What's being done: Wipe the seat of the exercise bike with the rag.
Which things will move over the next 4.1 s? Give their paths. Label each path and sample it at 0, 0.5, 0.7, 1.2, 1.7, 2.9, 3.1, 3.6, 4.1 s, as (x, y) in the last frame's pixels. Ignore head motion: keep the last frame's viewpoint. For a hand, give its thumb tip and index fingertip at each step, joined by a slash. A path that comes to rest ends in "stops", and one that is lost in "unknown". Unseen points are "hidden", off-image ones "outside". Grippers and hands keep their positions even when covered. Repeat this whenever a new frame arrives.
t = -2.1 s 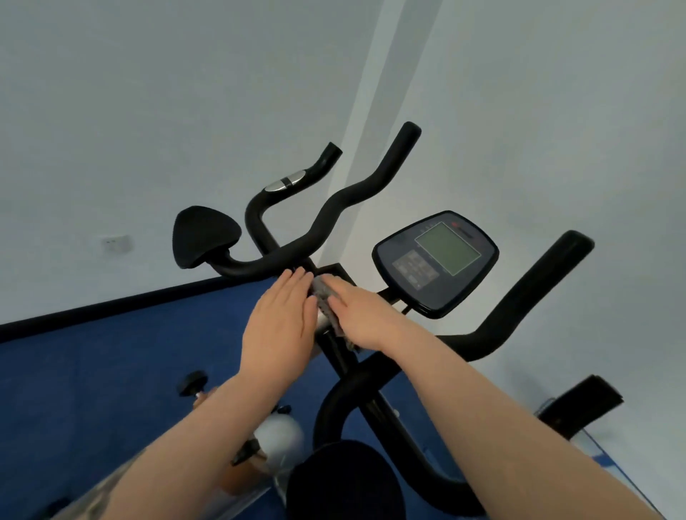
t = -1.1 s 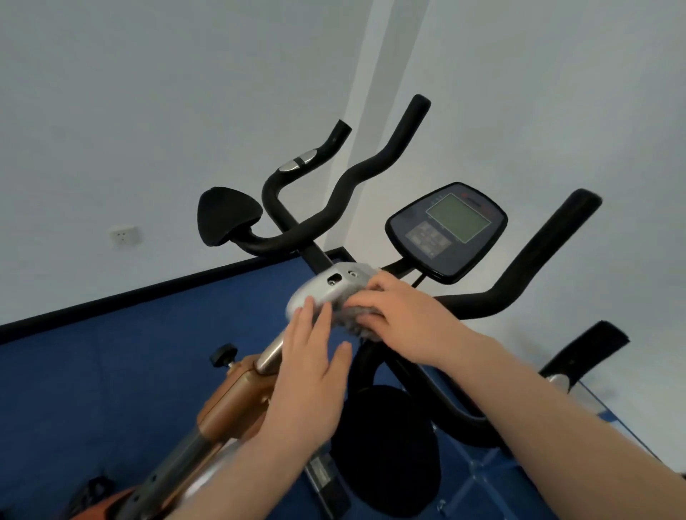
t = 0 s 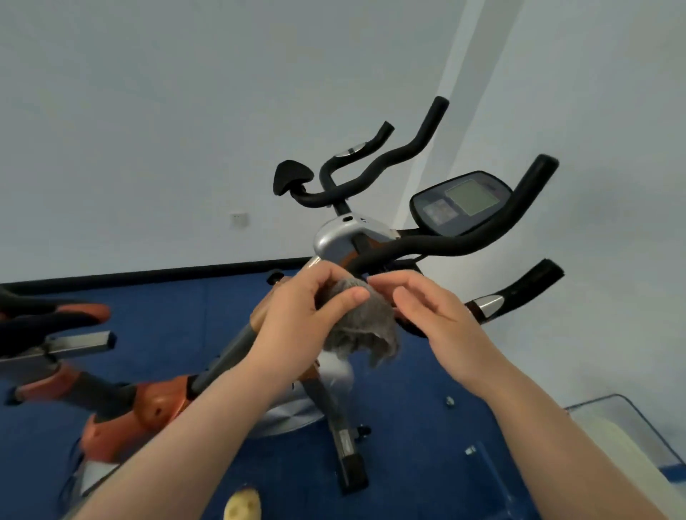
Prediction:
grey rag: (360, 319) (245, 455) (107, 506) outside outside outside outside outside outside
left hand: (364, 290)/(359, 291) (252, 374)/(264, 394) (136, 427)/(142, 443) outside outside outside outside outside outside
right hand: (390, 295)/(365, 284) (255, 425)/(268, 387) (135, 468)/(148, 453) outside outside outside outside outside outside

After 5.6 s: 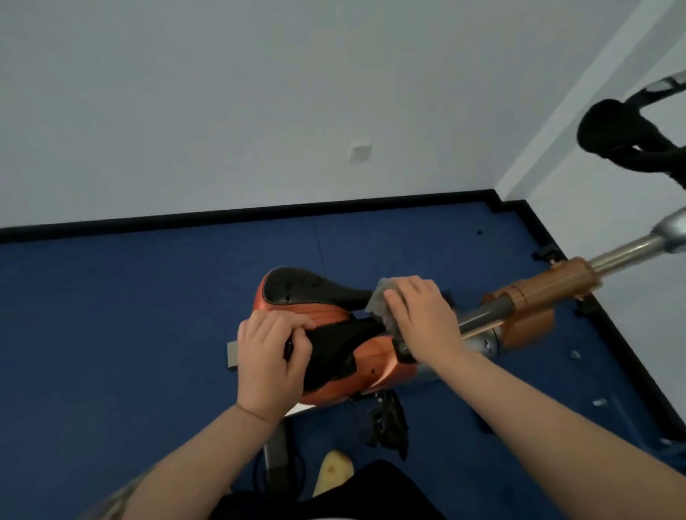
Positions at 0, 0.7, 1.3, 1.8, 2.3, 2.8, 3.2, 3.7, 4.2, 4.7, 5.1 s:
grey rag: (386, 305) (308, 294) (298, 294) (295, 291) (269, 289) (311, 307) (311, 321) (308, 289) (293, 284) (358, 314) (333, 328)
left hand: (296, 324)/(310, 328) (322, 335)/(256, 289) (315, 345)/(278, 332) (316, 347)/(285, 342) (318, 350)/(279, 338) (322, 358)/(266, 310) (268, 348)/(252, 298) (250, 313)/(258, 279) (238, 307)/(255, 291) (303, 284)/(323, 273) (313, 272)/(326, 275)
right hand: (388, 287)/(384, 291) (306, 279)/(288, 251) (291, 281)/(264, 265) (293, 287)/(251, 288) (251, 329)/(252, 341) (301, 324)/(267, 307) (292, 349)/(277, 305) (288, 273)/(288, 251) (263, 282)/(262, 266) (344, 312)/(375, 287) (307, 315)/(348, 298)

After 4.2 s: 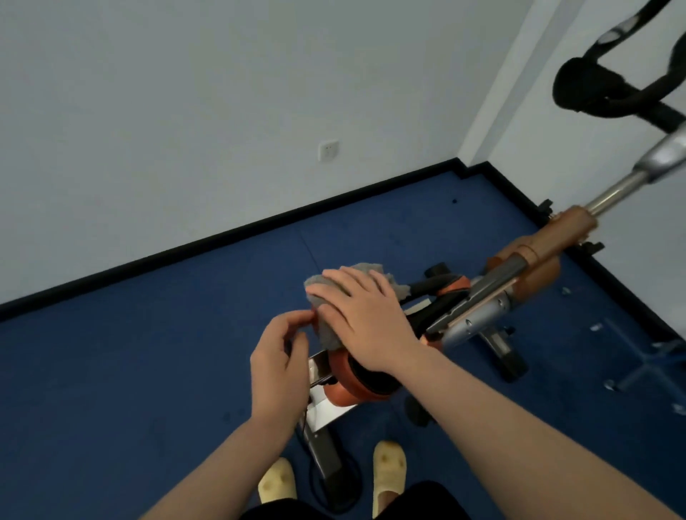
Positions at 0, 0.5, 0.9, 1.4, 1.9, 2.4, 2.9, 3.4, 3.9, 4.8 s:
grey rag: (348, 297) (416, 309) (399, 329) (378, 348) (417, 320) (447, 284) (414, 304) (381, 298) (337, 318) (330, 328)
left hand: (301, 333)/(316, 314) (355, 294)/(369, 279) (359, 281)/(371, 280) (358, 281)/(371, 282) (357, 279)/(370, 280) (352, 281)/(360, 277) (348, 286)/(348, 275) (334, 329)/(315, 303) (362, 344)/(326, 343) (372, 356)/(339, 349)
right hand: (323, 302)/(310, 287) (405, 310)/(423, 280) (373, 323)/(402, 296) (357, 348)/(407, 328) (403, 306)/(450, 307) (425, 272)/(408, 268) (404, 290)/(394, 282) (377, 282)/(355, 270) (325, 315)/(303, 323) (316, 324)/(304, 337)

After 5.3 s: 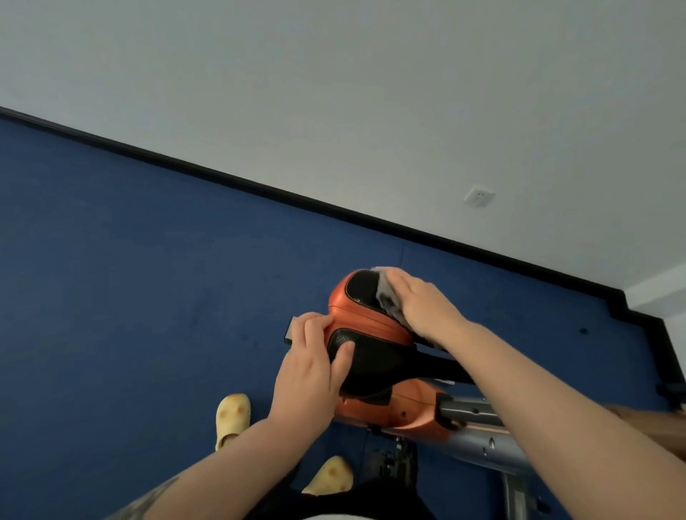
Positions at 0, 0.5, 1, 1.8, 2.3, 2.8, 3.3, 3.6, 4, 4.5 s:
grey rag: (390, 294) (354, 291) (349, 284) (354, 288) (343, 297) (350, 297) (396, 308) (408, 318) (435, 342) (465, 352)
left hand: (350, 342)/(334, 322) (352, 346)/(334, 323) (350, 345)/(334, 322) (348, 346)/(334, 323) (351, 342)/(336, 322) (350, 348)/(334, 325) (352, 329)/(348, 301) (374, 288)/(386, 279) (382, 304)/(399, 289) (381, 311)/(403, 296)
right hand: (387, 274)/(372, 259) (328, 305)/(320, 304) (342, 260)/(337, 275) (353, 271)/(341, 266) (327, 274)/(324, 285) (334, 308)/(322, 305) (409, 287)/(399, 280) (414, 304)/(410, 285) (444, 336)/(436, 314) (438, 344)/(463, 334)

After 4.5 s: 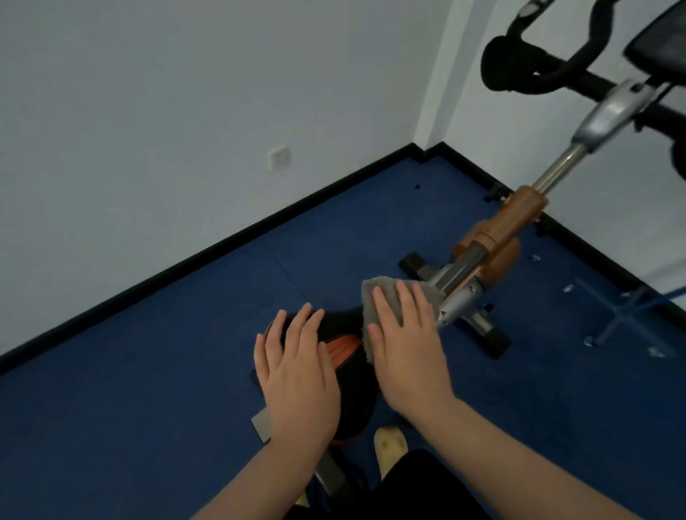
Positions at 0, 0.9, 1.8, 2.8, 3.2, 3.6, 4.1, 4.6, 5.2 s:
grey rag: (394, 306) (361, 348) (350, 402) (388, 336) (405, 305) (364, 328) (335, 330) (332, 371) (294, 392)
left hand: (316, 344)/(318, 313) (302, 341)/(321, 317) (297, 347)/(318, 321) (328, 341)/(328, 317) (329, 337)/(333, 315) (299, 351)/(296, 325) (295, 400)/(269, 369) (316, 420)/(271, 392) (358, 410)/(293, 401)
right hand: (376, 322)/(381, 292) (336, 355)/(356, 322) (344, 401)/(378, 369) (392, 321)/(405, 320) (389, 308)/(406, 277) (352, 351)/(335, 318) (320, 339)/(304, 297) (339, 401)/(294, 372) (313, 427)/(289, 425)

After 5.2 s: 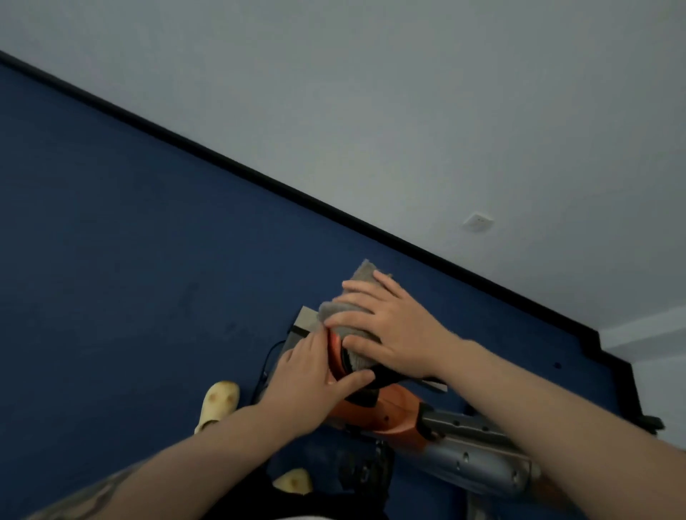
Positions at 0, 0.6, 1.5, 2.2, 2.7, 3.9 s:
grey rag: (355, 311) (354, 303) (384, 287) (373, 282) (370, 277) (461, 355)
left hand: (372, 369)/(341, 320) (370, 369)/(341, 314) (365, 321)/(358, 282) (358, 334)/(362, 318) (355, 337)/(359, 323) (416, 291)/(417, 302)
right hand: (342, 337)/(328, 324) (342, 314)/(331, 309) (376, 270)/(361, 267) (359, 255)/(355, 268) (356, 271)/(350, 273) (458, 341)/(463, 340)

